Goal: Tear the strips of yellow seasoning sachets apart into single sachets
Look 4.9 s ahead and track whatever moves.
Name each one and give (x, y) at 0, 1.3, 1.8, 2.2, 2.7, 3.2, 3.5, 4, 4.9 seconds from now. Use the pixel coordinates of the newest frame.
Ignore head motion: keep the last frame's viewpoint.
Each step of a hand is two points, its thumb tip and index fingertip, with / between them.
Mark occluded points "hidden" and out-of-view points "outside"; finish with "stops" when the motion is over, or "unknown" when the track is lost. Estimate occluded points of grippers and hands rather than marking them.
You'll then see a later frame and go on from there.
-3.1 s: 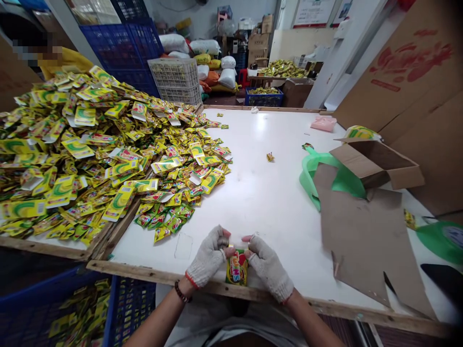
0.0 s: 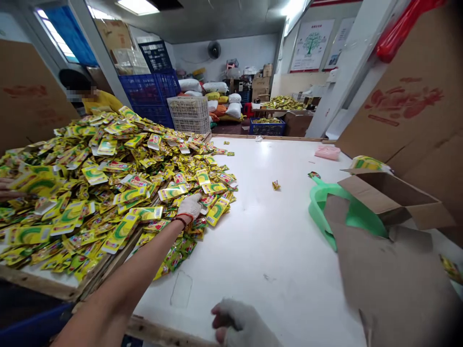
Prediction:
yellow seasoning packet: hidden (251, 270) (244, 310) (241, 326) (242, 328) (243, 332) (230, 297) hidden hidden
yellow seasoning packet: hidden hidden hidden hidden hidden hidden hidden (231, 256) (243, 321)
small green and yellow sachets: hidden (253, 254) (233, 254) stops
left hand: (201, 203)/(204, 199) (240, 274)/(240, 247) (237, 297)/(235, 276) (238, 304)/(239, 308) (239, 298)/(240, 307) (229, 345)/outside (205, 259)/(214, 245) (227, 263)/(232, 251) (239, 301)/(241, 302)
right hand: (219, 342)/(210, 318) (260, 279)/(257, 259) (256, 299)/(259, 279) (256, 302)/(251, 302) (251, 302)/(243, 297) outside/(242, 327) (244, 292)/(236, 281) (234, 293)/(240, 258) (253, 307)/(248, 300)

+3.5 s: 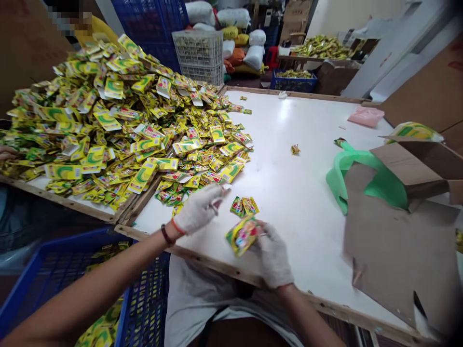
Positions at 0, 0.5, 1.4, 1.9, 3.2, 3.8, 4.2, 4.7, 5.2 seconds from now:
yellow seasoning packet: hidden (246, 205) (252, 252) (250, 253) (246, 259) hidden hidden hidden hidden
yellow seasoning packet: (231, 172) (231, 172) (231, 172) (231, 172) (231, 172) (235, 164) (250, 207) (251, 241) (253, 254)
left hand: (221, 204)/(229, 194) (243, 210)/(247, 201) (250, 239)/(251, 239) (249, 232)/(249, 237) (246, 244)/(249, 250) (238, 176)/(231, 163) (250, 212)/(259, 201) (248, 232)/(245, 230) (251, 237)/(250, 228)
right hand: (255, 232)/(247, 224) (246, 232)/(253, 208) (261, 244)/(257, 239) (260, 240)/(254, 236) (258, 253)/(246, 244) (184, 307)/(174, 288) (266, 226)/(262, 212) (263, 240)/(269, 226) (264, 239)/(261, 233)

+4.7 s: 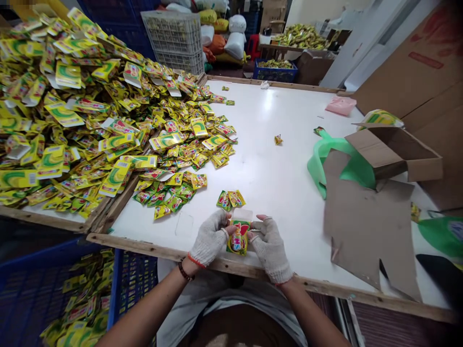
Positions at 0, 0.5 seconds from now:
yellow seasoning packet: (238, 234) (240, 246)
right hand: (250, 232)/(255, 217) (251, 230)/(247, 225)

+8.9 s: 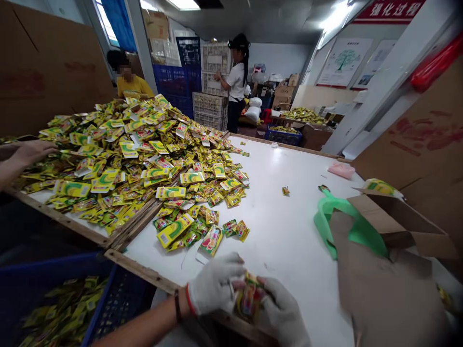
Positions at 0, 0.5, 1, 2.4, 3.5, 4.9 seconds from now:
yellow seasoning packet: (210, 243) (223, 244) (248, 270) (244, 295) hidden hidden
yellow seasoning packet: (175, 230) (175, 230) (175, 230) (175, 230) (194, 232) (233, 289)
left hand: (241, 276)/(243, 273) (218, 255)/(224, 240) (245, 264)/(239, 251) (249, 275)/(245, 280) (200, 234)/(202, 220) (234, 282)/(235, 273)
right hand: (261, 286)/(256, 277) (216, 304)/(208, 289) (251, 276)/(257, 257) (256, 275)/(248, 280) (210, 294)/(206, 279) unknown

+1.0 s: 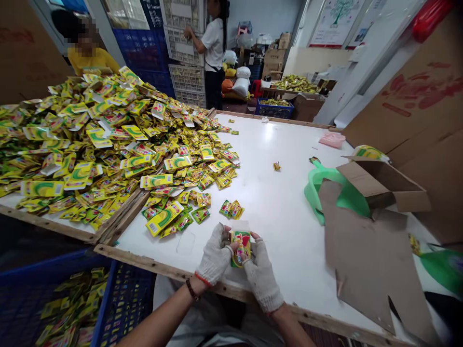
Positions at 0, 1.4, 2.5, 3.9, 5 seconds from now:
yellow seasoning packet: (240, 247) (237, 270) hidden hidden hidden
yellow seasoning packet: (164, 218) (164, 218) (180, 220) (225, 266) (226, 267)
left hand: (236, 242)/(230, 231) (240, 252)/(237, 257) (188, 221)/(189, 206) (227, 260)/(228, 251) (225, 252)/(227, 256)
right hand: (243, 252)/(249, 233) (247, 251)/(240, 256) (203, 274)/(199, 261) unknown

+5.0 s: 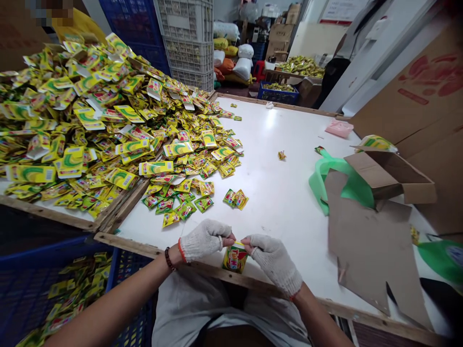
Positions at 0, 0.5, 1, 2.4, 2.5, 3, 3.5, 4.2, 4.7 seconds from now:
yellow seasoning packet: (235, 256) (210, 238) hidden hidden hidden hidden hidden hidden hidden
yellow seasoning packet: (156, 168) (156, 168) (174, 146) (245, 256) (246, 257) (247, 255) (247, 261) hidden hidden
yellow seasoning packet: hidden hidden hidden (173, 182) (173, 182) (173, 182) (173, 182) (210, 205) (236, 222)
left hand: (233, 241)/(235, 245) (196, 200)/(201, 188) (174, 171)/(173, 161) (247, 240)/(248, 241) (248, 239)/(249, 243) (248, 234)/(243, 242) (241, 258)/(251, 248) (181, 183)/(185, 177) (234, 231)/(234, 217)
right hand: (247, 245)/(240, 244) (226, 241)/(218, 237) (231, 259)/(225, 244) (255, 244)/(249, 239) (257, 242)/(250, 239) (256, 236)/(251, 240) (262, 262)/(251, 248) (174, 310)/(164, 293) (231, 236)/(238, 212)

